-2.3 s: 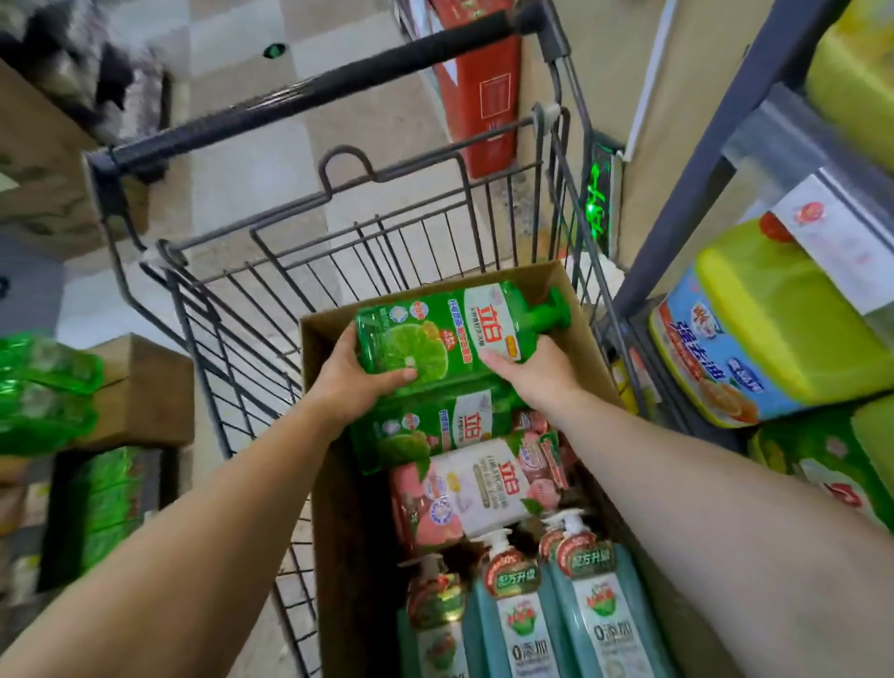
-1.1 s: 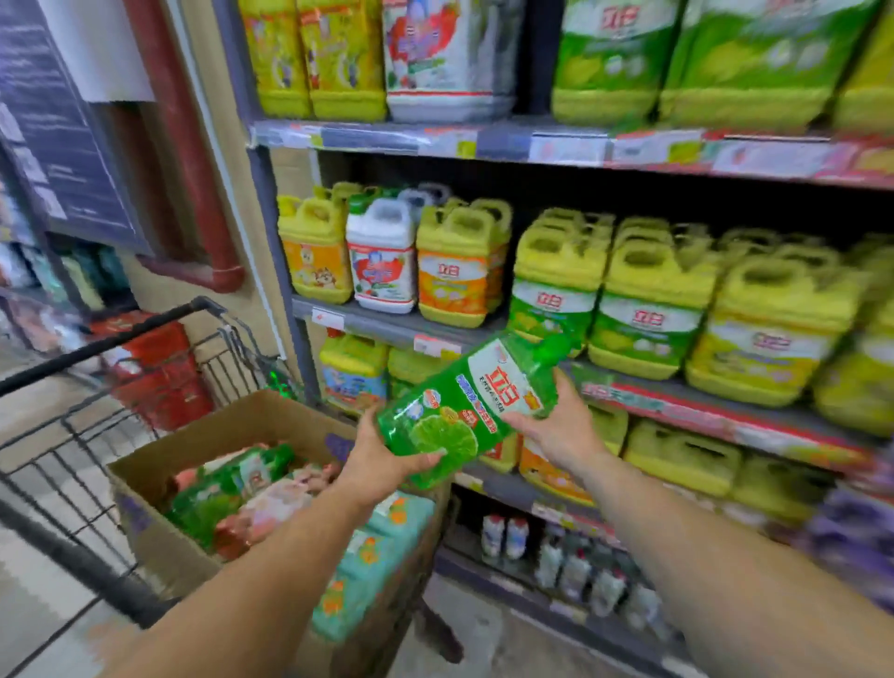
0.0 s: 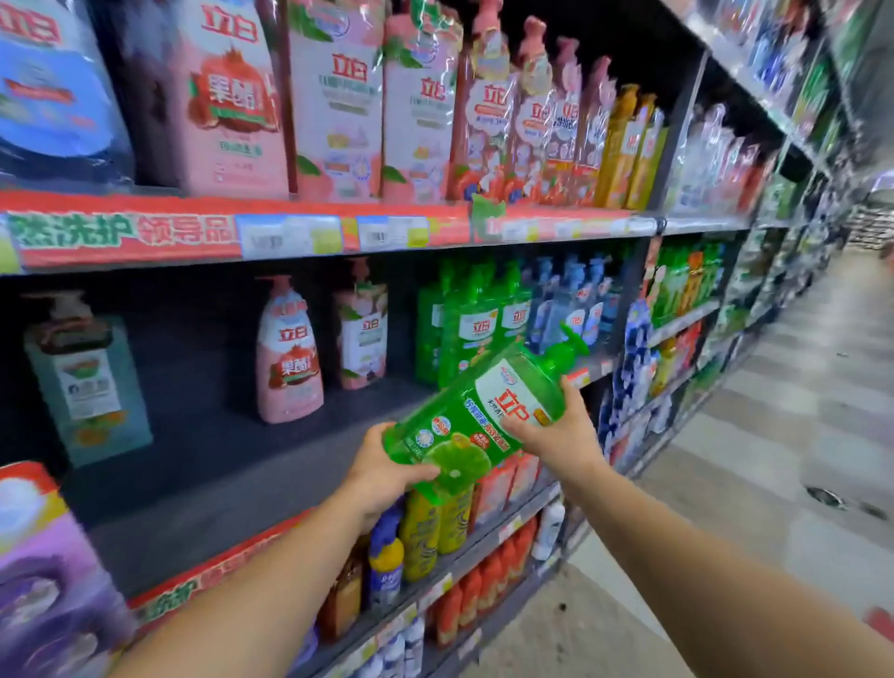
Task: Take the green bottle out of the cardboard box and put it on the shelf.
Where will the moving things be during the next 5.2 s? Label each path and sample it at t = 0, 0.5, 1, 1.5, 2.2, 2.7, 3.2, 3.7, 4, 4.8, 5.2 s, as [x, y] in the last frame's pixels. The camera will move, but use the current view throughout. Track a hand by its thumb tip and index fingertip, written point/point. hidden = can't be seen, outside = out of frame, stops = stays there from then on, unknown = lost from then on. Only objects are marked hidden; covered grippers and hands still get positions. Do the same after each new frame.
green lime dish soap pump bottle: [482, 417] [499, 349] [515, 341] [533, 334] stops
left hand: [439, 482]/[408, 439] [494, 405]/[457, 395] [522, 386]/[481, 393] [529, 378]/[505, 381] [479, 423]/[441, 411] unknown
right hand: [498, 420]/[553, 377] [506, 358]/[533, 310] [523, 342]/[526, 309] [539, 342]/[537, 329] [477, 395]/[470, 375] unknown

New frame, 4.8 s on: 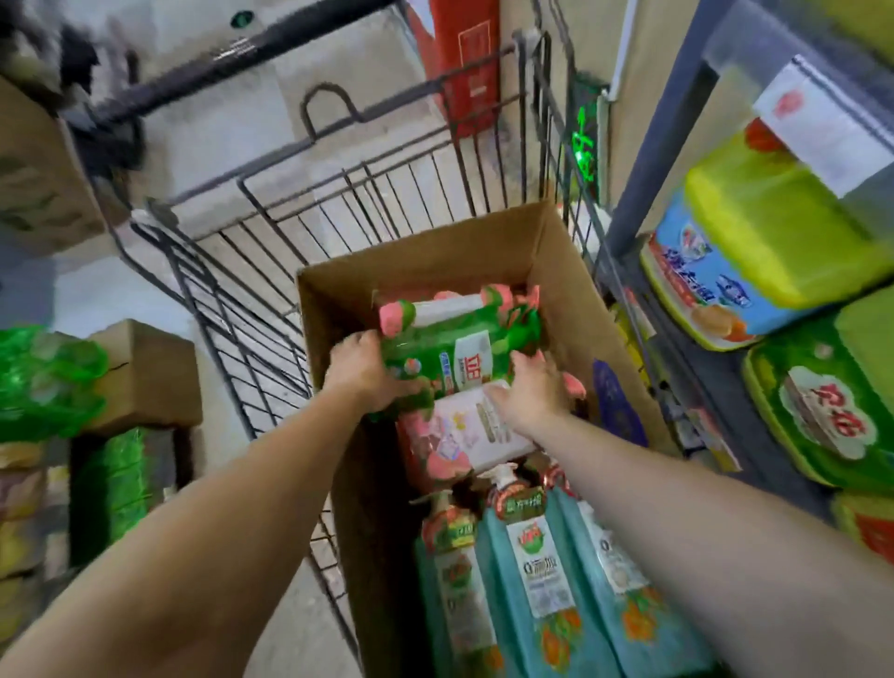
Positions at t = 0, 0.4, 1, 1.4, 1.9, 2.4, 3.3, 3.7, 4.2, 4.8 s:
green lime dish soap pump bottle: [455, 356] [451, 356] [510, 541] hidden hidden hidden hidden hidden hidden hidden
left hand: [428, 383]/[383, 346] [418, 390]/[380, 338] [452, 607]/[425, 495] outside unknown
right hand: [486, 384]/[510, 359] [465, 380]/[502, 357] [525, 528]/[628, 465] unknown

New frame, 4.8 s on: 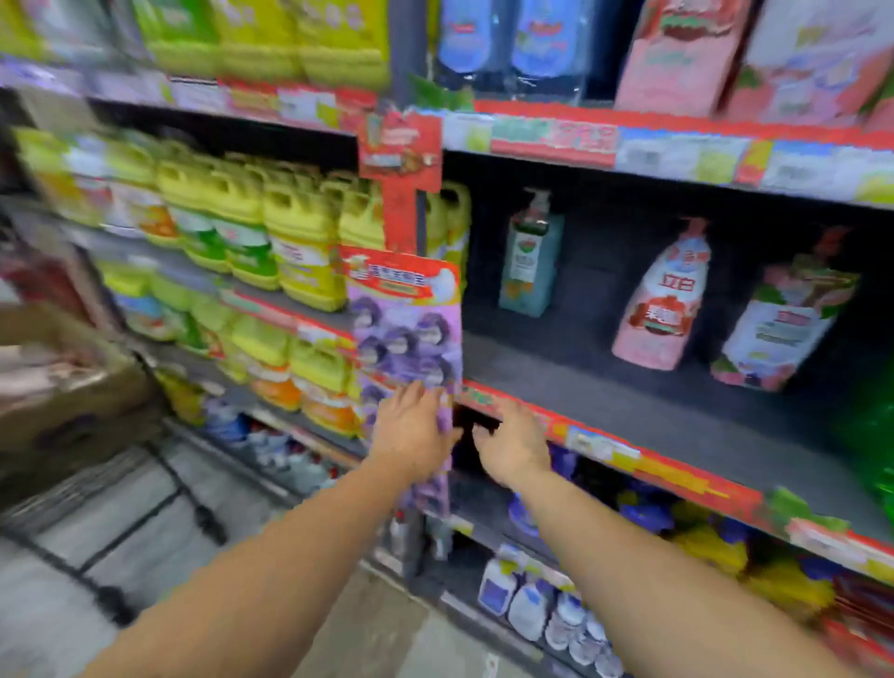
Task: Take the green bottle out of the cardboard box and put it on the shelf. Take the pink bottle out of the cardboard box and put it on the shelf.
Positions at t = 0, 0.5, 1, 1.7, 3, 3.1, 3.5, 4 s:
pink peach dish soap pump bottle: outside outside outside outside [25, 383] [18, 378] outside [95, 269]
left hand: [463, 424]/[439, 383] [52, 416]/[10, 390] [2, 358]/outside outside outside outside outside [38, 297]/[50, 283]
right hand: [475, 424]/[492, 399] [71, 409]/[98, 372] [58, 331]/[70, 312] [7, 337]/[24, 329] [32, 380]/[68, 371] [27, 373]/[63, 363] outside/[33, 292] [38, 246]/[87, 237]

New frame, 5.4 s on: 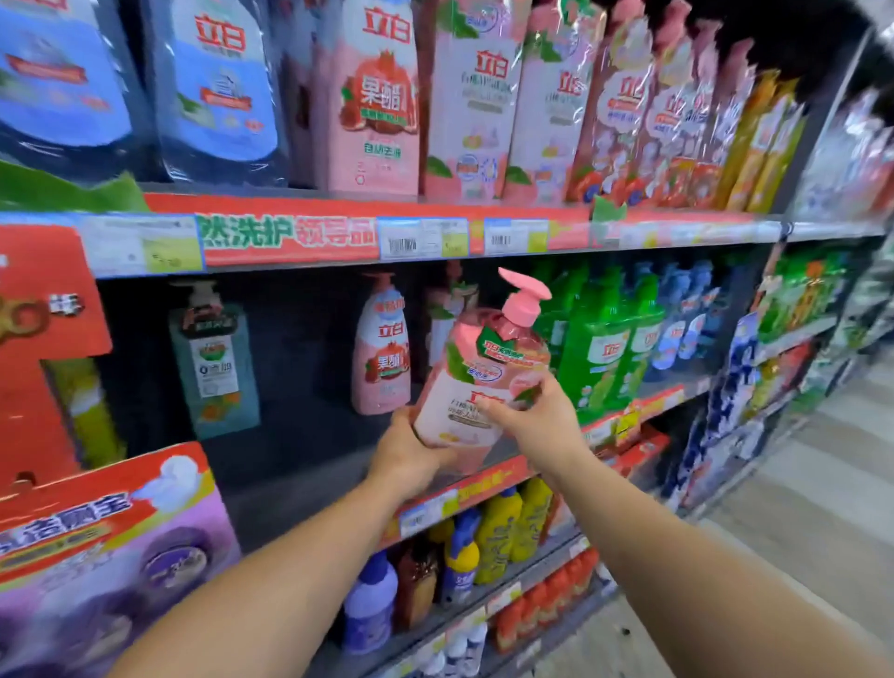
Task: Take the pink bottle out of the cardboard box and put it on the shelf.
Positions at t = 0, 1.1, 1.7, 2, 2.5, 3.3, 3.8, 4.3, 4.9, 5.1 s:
pink peach dish soap pump bottle: [478, 384] [492, 342] [484, 344] stops
left hand: [459, 457]/[430, 421] [485, 400]/[452, 394] [440, 462]/[405, 449] outside unknown
right hand: [477, 404]/[507, 389] [492, 394]/[491, 380] [450, 433]/[449, 420] outside unknown

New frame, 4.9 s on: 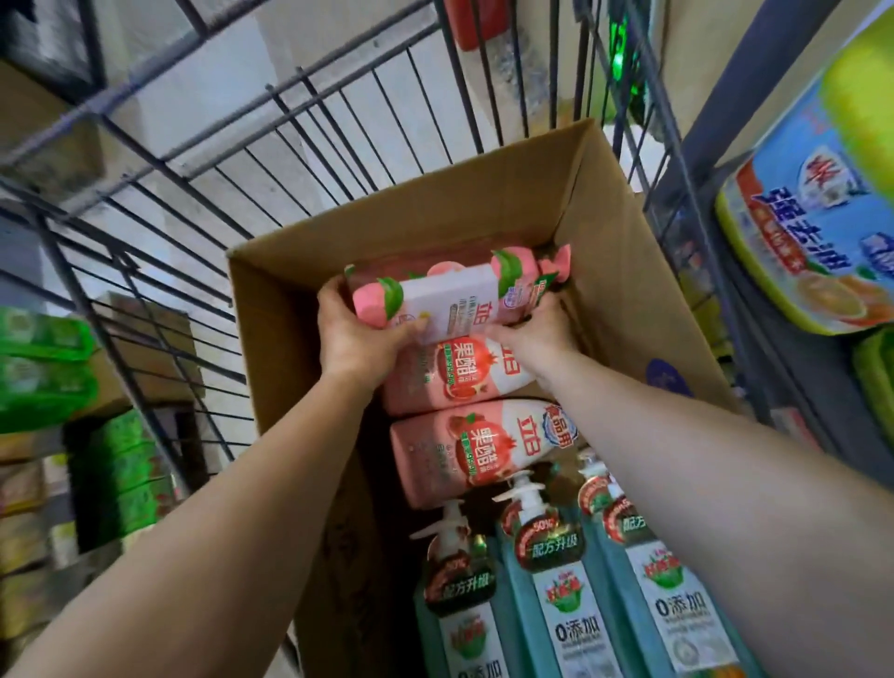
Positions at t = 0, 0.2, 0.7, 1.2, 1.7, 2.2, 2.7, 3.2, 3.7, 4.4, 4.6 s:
pink peach dish soap pump bottle: [454, 298] [455, 304] [472, 460] hidden hidden hidden hidden hidden hidden hidden hidden
left hand: [429, 323]/[348, 279] [424, 339]/[353, 296] [392, 539]/[306, 391] unknown
right hand: [471, 331]/[514, 307] [484, 332]/[526, 305] [547, 524]/[692, 468] unknown

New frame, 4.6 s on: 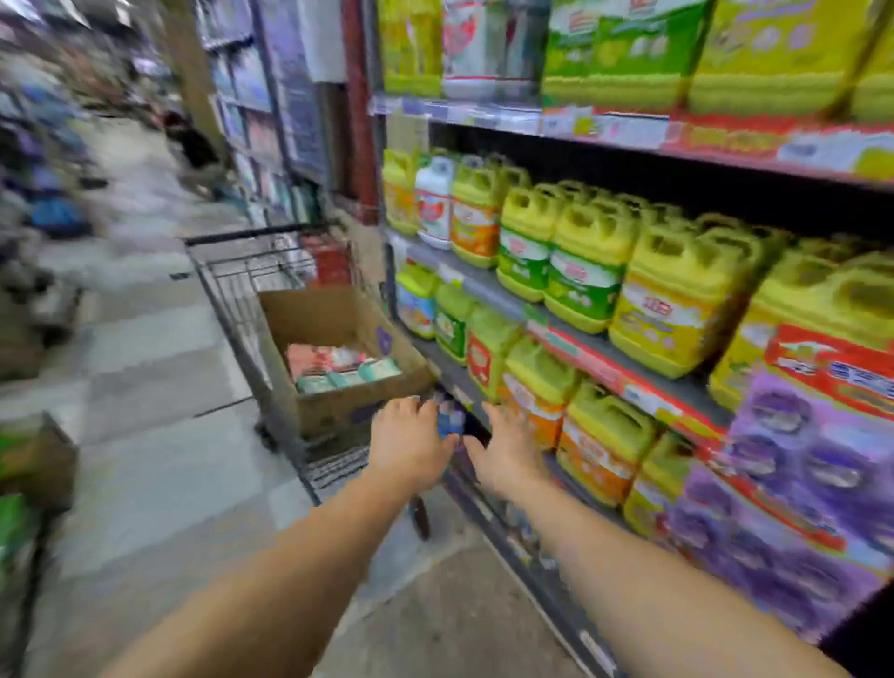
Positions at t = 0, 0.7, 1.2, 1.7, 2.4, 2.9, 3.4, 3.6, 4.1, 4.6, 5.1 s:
pink pomegranate dish soap pump bottle: [324, 355] [324, 355] [324, 355] [327, 347] [324, 356] [332, 327] [357, 303] [381, 318] [507, 450] outside outside
left hand: [461, 433]/[433, 409] [326, 337]/[306, 327] [322, 326]/[307, 323] [325, 345]/[322, 340] [315, 349]/[318, 358] [319, 329]/[320, 329] [339, 312]/[346, 312] [352, 330]/[368, 330] [417, 470]/[501, 453] [762, 647]/[838, 607] outside
right hand: [464, 432]/[482, 406] [342, 334]/[351, 322] [345, 324]/[354, 319] [334, 344]/[350, 343] [322, 354]/[343, 357] [328, 324]/[351, 322] [349, 297]/[378, 293] [369, 314]/[406, 307] [448, 429]/[548, 438] [822, 596]/outside outside

